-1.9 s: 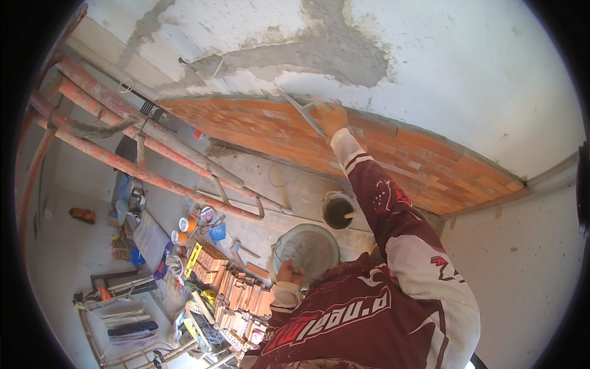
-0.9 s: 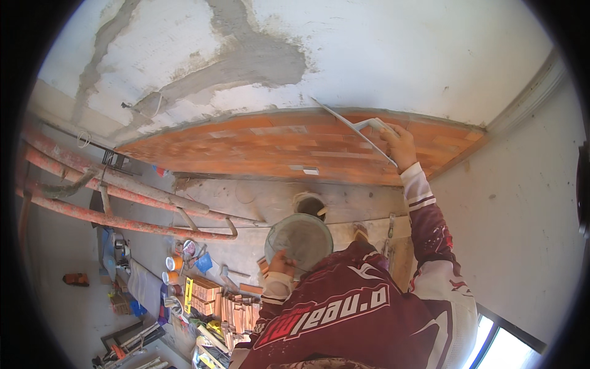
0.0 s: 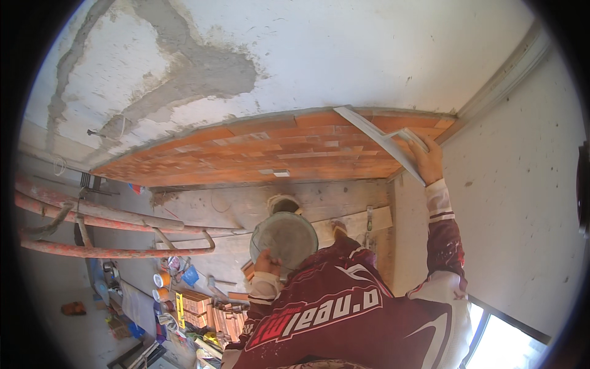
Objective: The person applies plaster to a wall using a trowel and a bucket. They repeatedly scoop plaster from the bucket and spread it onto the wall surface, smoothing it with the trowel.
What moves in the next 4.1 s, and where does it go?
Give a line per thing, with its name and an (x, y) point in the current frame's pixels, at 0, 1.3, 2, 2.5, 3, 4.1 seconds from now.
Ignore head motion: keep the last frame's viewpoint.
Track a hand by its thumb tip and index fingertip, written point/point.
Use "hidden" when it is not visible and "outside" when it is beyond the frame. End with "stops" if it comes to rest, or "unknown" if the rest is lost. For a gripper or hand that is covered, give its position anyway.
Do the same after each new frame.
grey plastering trowel: (384, 142) (461, 151) (456, 156) (449, 154) (402, 153) (348, 148)
grey-green plaster basin: (284, 243) (293, 235) (283, 240) (282, 240) (278, 240) (267, 248)
left hand: (267, 249)/(267, 249) (273, 241)/(273, 243) (262, 246)/(261, 248) (260, 245)/(260, 247) (257, 246)/(257, 248) (248, 255)/(248, 257)
right hand: (411, 143)/(412, 133) (487, 165)/(490, 159) (474, 165)/(482, 160) (467, 165)/(475, 159) (403, 177)/(420, 165) (369, 170)/(379, 152)

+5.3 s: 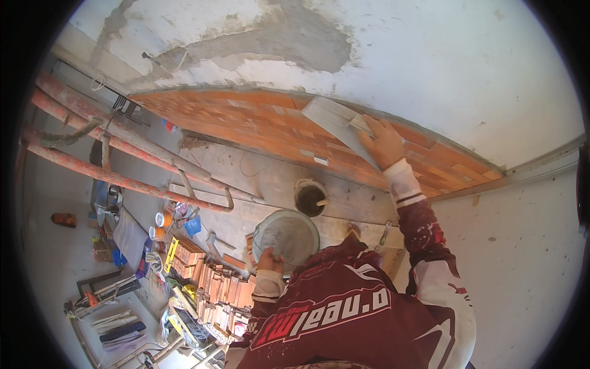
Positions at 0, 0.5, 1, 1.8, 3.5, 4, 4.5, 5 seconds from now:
grey plastering trowel: (339, 125) (411, 147) (431, 166) (238, 115) (202, 104) (229, 103) (257, 102) (231, 111)
grey-green plaster basin: (286, 241) (298, 236) (299, 231) (265, 238) (259, 247) (262, 241) (274, 235) (273, 237)
left hand: (270, 248)/(269, 250) (280, 246)/(279, 248) (280, 237)/(279, 237) (255, 245)/(255, 246) (252, 258)/(253, 258) (251, 248)/(251, 250) (263, 241)/(263, 242) (260, 242)/(261, 245)
right hand: (364, 132)/(368, 116) (437, 159)/(441, 142) (454, 186)/(462, 173) (259, 109)/(264, 100) (211, 99)/(217, 91) (242, 98)/(248, 89) (275, 97)/(280, 90) (242, 104)/(246, 95)

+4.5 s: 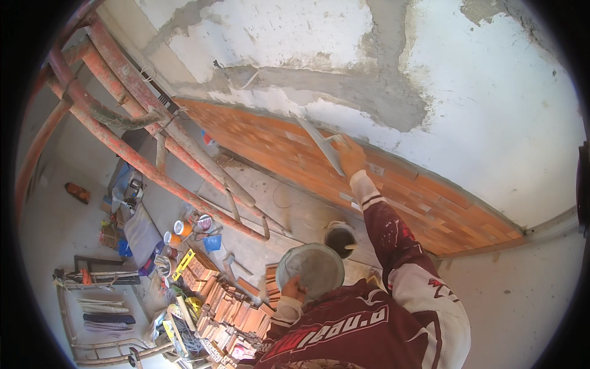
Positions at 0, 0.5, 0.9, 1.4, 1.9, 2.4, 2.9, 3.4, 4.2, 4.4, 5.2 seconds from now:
grey plastering trowel: (322, 144) (295, 146) (290, 135) (316, 143) (358, 160) (393, 174) (430, 187) (466, 204) (466, 216) (452, 232) (333, 302)
grey-green plaster basin: (310, 272) (309, 274) (300, 276) (304, 273) (317, 270) (321, 269) (323, 270) (325, 272) (330, 271) (329, 271) (325, 286)
left hand: (297, 277)/(297, 278) (295, 277)/(295, 279) (289, 279)/(289, 279) (292, 275)/(291, 277) (306, 273)/(306, 273) (311, 272)/(310, 272) (312, 273)/(311, 272) (314, 274)/(313, 274) (318, 273)/(317, 272) (320, 275)/(319, 274) (322, 289)/(321, 291)
right hand: (341, 143)/(345, 136) (308, 143)/(311, 133) (303, 131)/(308, 124) (334, 141)/(339, 134) (378, 158)/(380, 151) (418, 176)/(418, 170) (456, 191)/(452, 185) (491, 207)/(484, 201) (492, 222)/(485, 216) (478, 236)/(472, 231) (332, 292)/(333, 283)

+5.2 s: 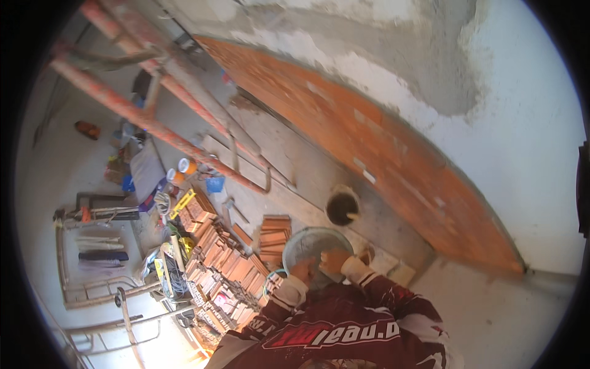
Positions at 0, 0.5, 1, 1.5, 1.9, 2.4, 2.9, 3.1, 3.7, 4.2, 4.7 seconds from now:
grey plastering trowel: (321, 275) (345, 272) (341, 270) (338, 270) (338, 270) (338, 270) (338, 270) (338, 270) (338, 270) hidden hidden
grey-green plaster basin: (317, 256) (327, 257) (335, 251) stops
white bucket with dark interior: (342, 206) (342, 206) (342, 206) (342, 206) (342, 206) (342, 206) (342, 206) (338, 209) (300, 213) (240, 261) (218, 264)
left hand: (312, 260)/(311, 261) (329, 270)/(325, 266) (344, 263)/(340, 263) (327, 270)/(322, 261) (314, 294)/(307, 292) (282, 300)/(275, 306) (271, 307)/(265, 314) (273, 311)/(266, 319) (281, 285)/(275, 288) (254, 280)/(237, 281) (230, 280)/(230, 288)
right hand: (322, 266)/(325, 255) (371, 286)/(380, 277) (380, 316)/(385, 312) (377, 310)/(385, 309) (368, 300)/(383, 303) (362, 230)/(368, 231) (343, 197)/(346, 187) (342, 207)/(344, 205) (297, 230)/(304, 228) (240, 274)/(241, 271) (213, 254)/(205, 242)

